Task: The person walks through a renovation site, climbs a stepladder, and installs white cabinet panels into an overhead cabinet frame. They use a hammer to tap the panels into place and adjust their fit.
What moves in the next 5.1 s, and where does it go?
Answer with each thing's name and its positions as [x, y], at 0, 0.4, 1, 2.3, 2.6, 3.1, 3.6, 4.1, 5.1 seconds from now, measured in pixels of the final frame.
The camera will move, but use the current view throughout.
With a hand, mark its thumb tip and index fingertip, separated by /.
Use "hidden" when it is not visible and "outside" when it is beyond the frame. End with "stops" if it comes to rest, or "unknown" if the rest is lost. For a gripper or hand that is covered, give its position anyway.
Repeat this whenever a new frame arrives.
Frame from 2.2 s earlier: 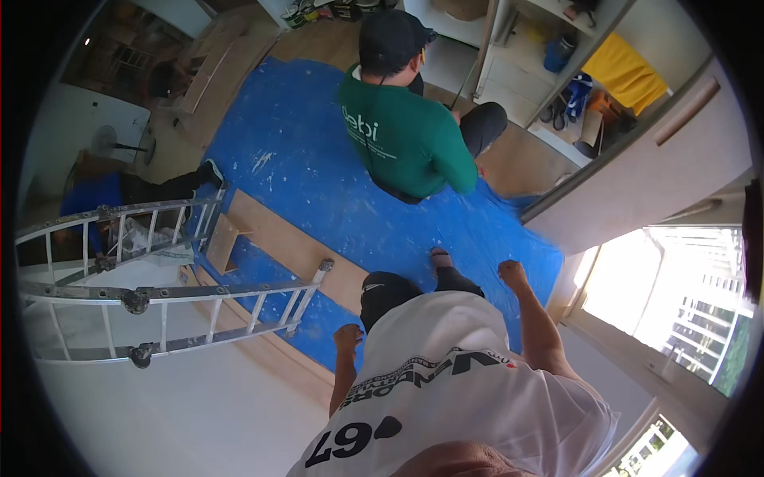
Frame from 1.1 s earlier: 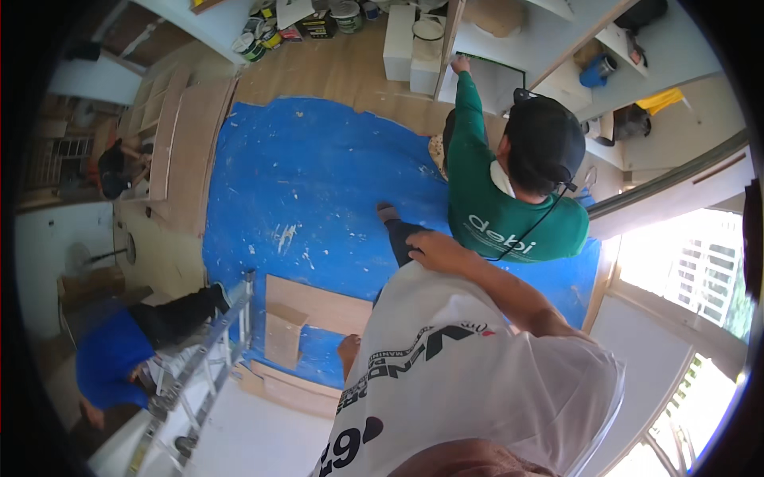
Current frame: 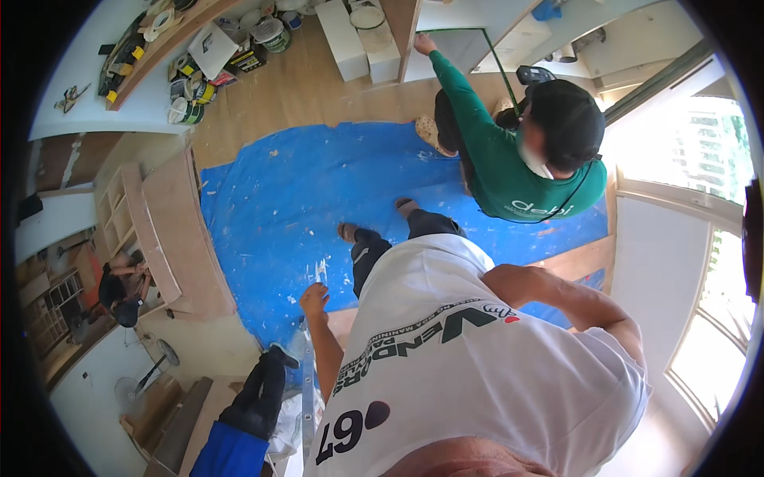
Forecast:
left hand: [320, 284]/[321, 283] [368, 307]/[370, 307] [368, 295]/[370, 294] [302, 305]/[304, 305] [287, 293]/[289, 293] [255, 281]/[260, 281] [217, 293]/[221, 291] [192, 310]/[196, 307] [209, 351]/[211, 349]
right hand: [488, 315]/[486, 305] [507, 307]/[502, 296] [508, 296]/[501, 283] [353, 280]/[358, 269] [273, 231]/[282, 222] [194, 198]/[206, 195] [138, 230]/[148, 225] [109, 260]/[117, 257] [112, 321]/[119, 319]

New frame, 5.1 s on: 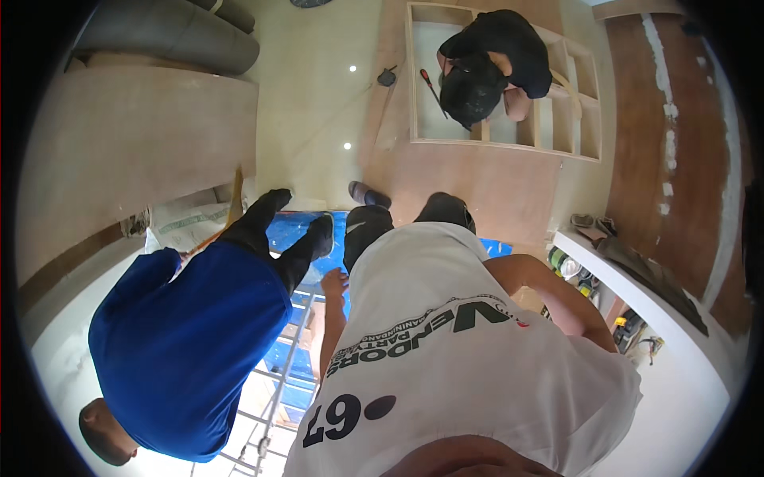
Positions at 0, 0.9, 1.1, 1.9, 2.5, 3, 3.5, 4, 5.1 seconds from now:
left hand: [338, 273]/[338, 272] [261, 169]/[265, 174] [258, 144]/[260, 149] outside outside outside outside unknown
right hand: [491, 306]/[478, 293] [449, 100]/[465, 96] [450, 107]/[468, 107] outside outside outside unknown

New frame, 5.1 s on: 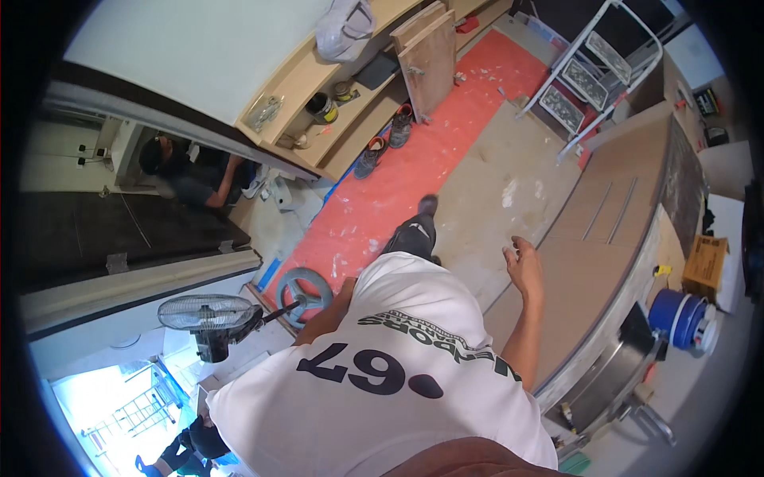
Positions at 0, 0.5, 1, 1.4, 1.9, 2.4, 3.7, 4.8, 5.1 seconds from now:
white cloth rag: hidden hidden outside outside outside outside [592, 93] [600, 74] [605, 107]
white three-step stepladder: [585, 83] [585, 83] [585, 83] [585, 83] [585, 83] [585, 83] [598, 72] [613, 73] [609, 73]
left hand: [364, 280]/[363, 285] [398, 160]/[398, 167] [450, 139]/[447, 143] [496, 73]/[487, 75] outside outside [636, 28]/[631, 28] [654, 34]/[655, 33] [635, 41]/[634, 41]
right hand: [506, 251]/[515, 240] [517, 214]/[524, 211] [579, 180]/[584, 181] [601, 153]/[603, 153] [597, 133]/[598, 138] [591, 76]/[591, 81] [603, 94]/[595, 96] [620, 87]/[612, 86] [619, 117]/[616, 117]

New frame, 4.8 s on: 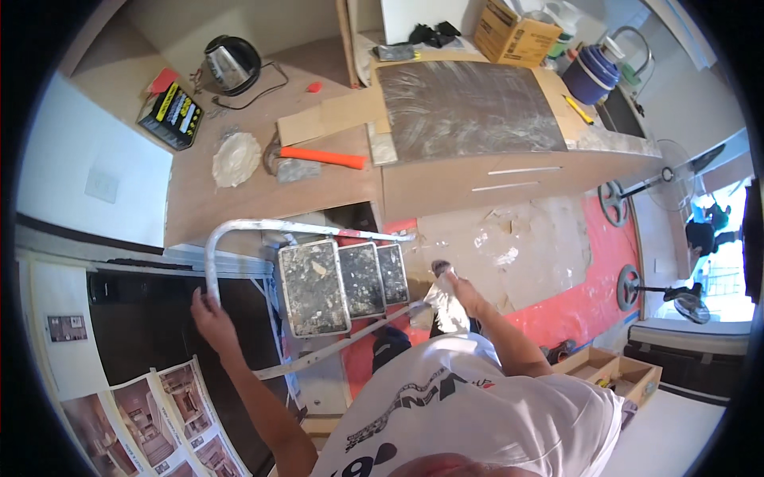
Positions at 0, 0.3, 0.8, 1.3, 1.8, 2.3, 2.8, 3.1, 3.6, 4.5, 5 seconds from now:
white cloth rag: [446, 306] [471, 267] [530, 296] [568, 315] [591, 315] [608, 295] [645, 194] [643, 168] [642, 161] [647, 166] [647, 167]
left hand: [211, 294]/[197, 291] [293, 313]/[289, 312] [476, 318]/[468, 315] [467, 351]/[461, 349] [522, 299]/[516, 302] [604, 149]/[600, 146] [589, 121]/[587, 117] [584, 120]/[581, 115] [583, 114]/[573, 111] [586, 117]/[580, 112] [587, 118]/[582, 113]
right hand: [444, 275]/[437, 281] [472, 244]/[465, 246] [529, 265]/[527, 264] [558, 296]/[559, 292] [598, 305]/[596, 301] [614, 286]/[611, 287] [649, 180]/[647, 179] [643, 162]/[643, 155] [644, 146]/[640, 150] stops

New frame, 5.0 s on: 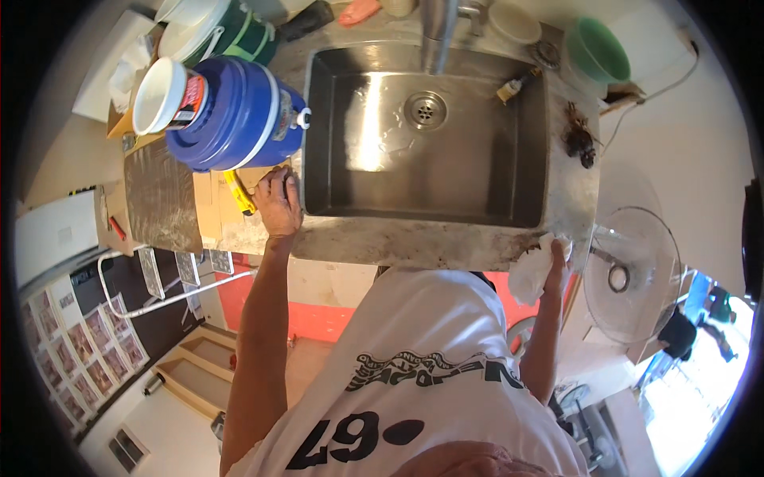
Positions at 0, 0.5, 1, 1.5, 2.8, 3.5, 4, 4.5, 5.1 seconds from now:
white cloth rag: [535, 267] [545, 255] [362, 317] [258, 319] [104, 108] hidden hidden hidden hidden
white laminate panel: [107, 66] [107, 66] [107, 66] [107, 66] [123, 83] [90, 105] [45, 189] [36, 213] [44, 232]
left hand: [292, 179]/[287, 168] [300, 187]/[293, 183] [336, 347]/[339, 346] [293, 326]/[297, 325] [110, 280]/[114, 282] [116, 279]/[122, 282] [115, 271]/[123, 274] [118, 273]/[120, 272] [74, 276]/[77, 270]
right hand: [556, 242]/[553, 239] [567, 224]/[558, 218] [339, 298]/[338, 285] [257, 325]/[255, 310] [92, 100]/[87, 85] [62, 123]/[61, 114] unknown

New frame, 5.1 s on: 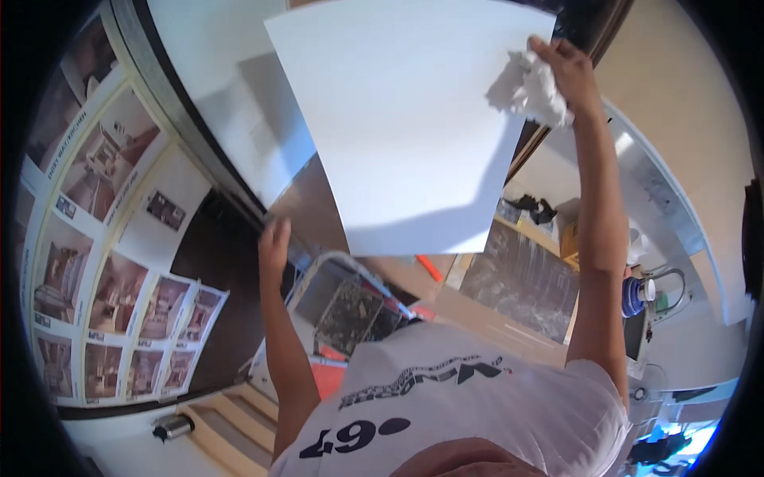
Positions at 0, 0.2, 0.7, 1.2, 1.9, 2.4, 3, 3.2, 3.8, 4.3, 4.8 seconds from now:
white cloth rag: [534, 88] [514, 76] [499, 55] [525, 128] [530, 158] [485, 28] [484, 37] [477, 35] stops
white laminate panel: [412, 125] [387, 163] [374, 153] [340, 179] [308, 159] outside outside hidden outside outside outside
left hand: [286, 224]/[282, 218] [301, 146]/[287, 138] [299, 114]/[291, 111] [216, 127]/[213, 122] [237, 121]/[224, 116] [169, 38]/[153, 48] unknown
right hand: [532, 42]/[538, 54] [518, 10]/[525, 24] outside [506, 86]/[498, 86] [521, 125]/[518, 125] outside [468, 6]/[472, 8] stops

